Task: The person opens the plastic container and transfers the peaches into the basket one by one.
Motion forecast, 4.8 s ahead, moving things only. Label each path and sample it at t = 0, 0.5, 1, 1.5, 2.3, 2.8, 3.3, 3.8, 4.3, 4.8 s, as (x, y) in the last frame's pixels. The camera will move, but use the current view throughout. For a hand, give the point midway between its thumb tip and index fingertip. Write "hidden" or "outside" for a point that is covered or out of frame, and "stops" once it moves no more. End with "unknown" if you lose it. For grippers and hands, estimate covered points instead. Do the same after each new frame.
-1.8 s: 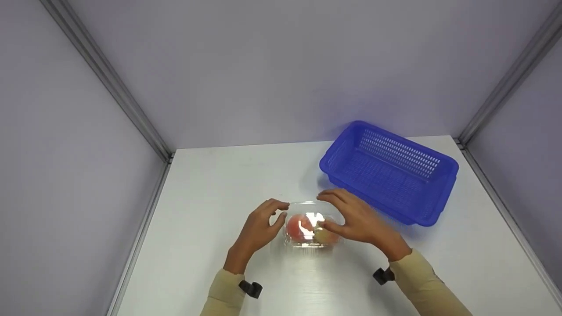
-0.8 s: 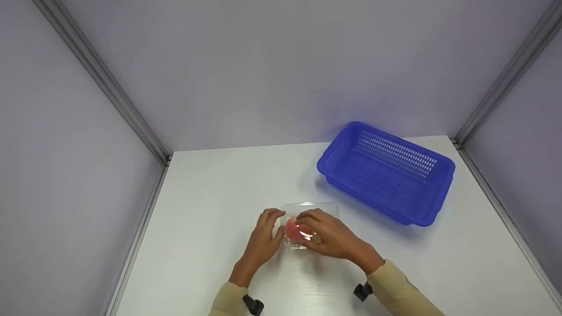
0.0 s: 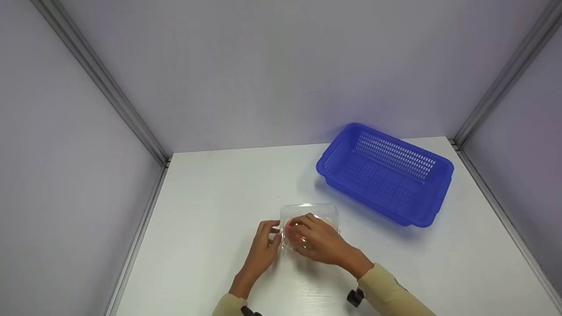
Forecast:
left hand: (282, 226) (281, 229) (282, 234) stops

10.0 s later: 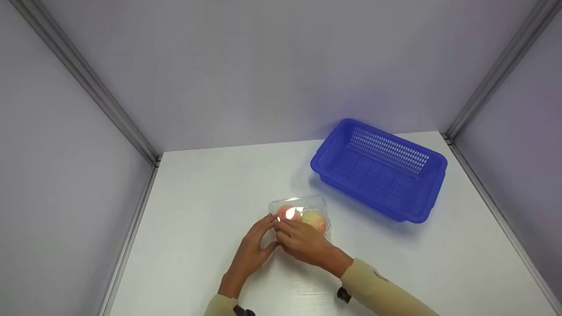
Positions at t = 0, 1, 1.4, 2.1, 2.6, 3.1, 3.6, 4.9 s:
left hand: (279, 230) (277, 230) (277, 231) (291, 228) (309, 228) (311, 227) stops
right hand: (281, 235) (323, 222) stops

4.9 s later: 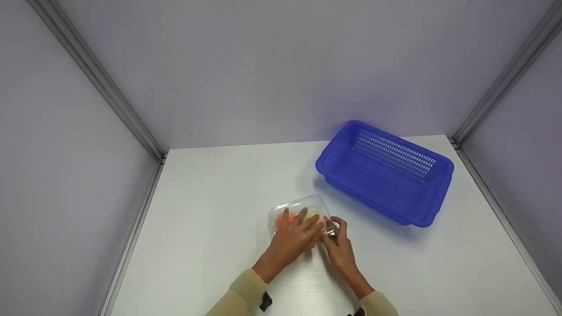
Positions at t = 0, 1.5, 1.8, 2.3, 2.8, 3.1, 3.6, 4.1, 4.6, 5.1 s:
left hand: (319, 228) (314, 216) (309, 211) (305, 196) (297, 182) (284, 177) (273, 178) (270, 186) (270, 195) (273, 201)

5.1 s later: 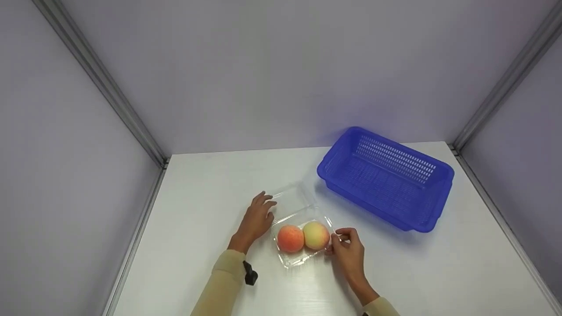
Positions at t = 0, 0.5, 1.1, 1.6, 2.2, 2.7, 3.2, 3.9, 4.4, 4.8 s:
left hand: (274, 206) (275, 208) (270, 211) (271, 222) (277, 235) stops
right hand: (335, 232) (335, 232) (334, 232) (335, 232) (335, 232) (334, 232) (334, 232) (326, 221) (318, 219) (312, 219)

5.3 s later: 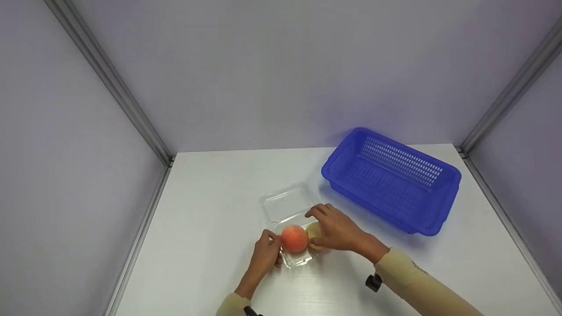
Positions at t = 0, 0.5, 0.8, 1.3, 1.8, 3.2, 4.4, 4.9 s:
yellow peach: (319, 236) (319, 236) (318, 236) (318, 236) (319, 236) (315, 233) (313, 226) (311, 225)
right hand: (310, 226) (308, 231) (309, 233) (309, 235) (310, 240) (306, 236) (302, 229) (302, 226)

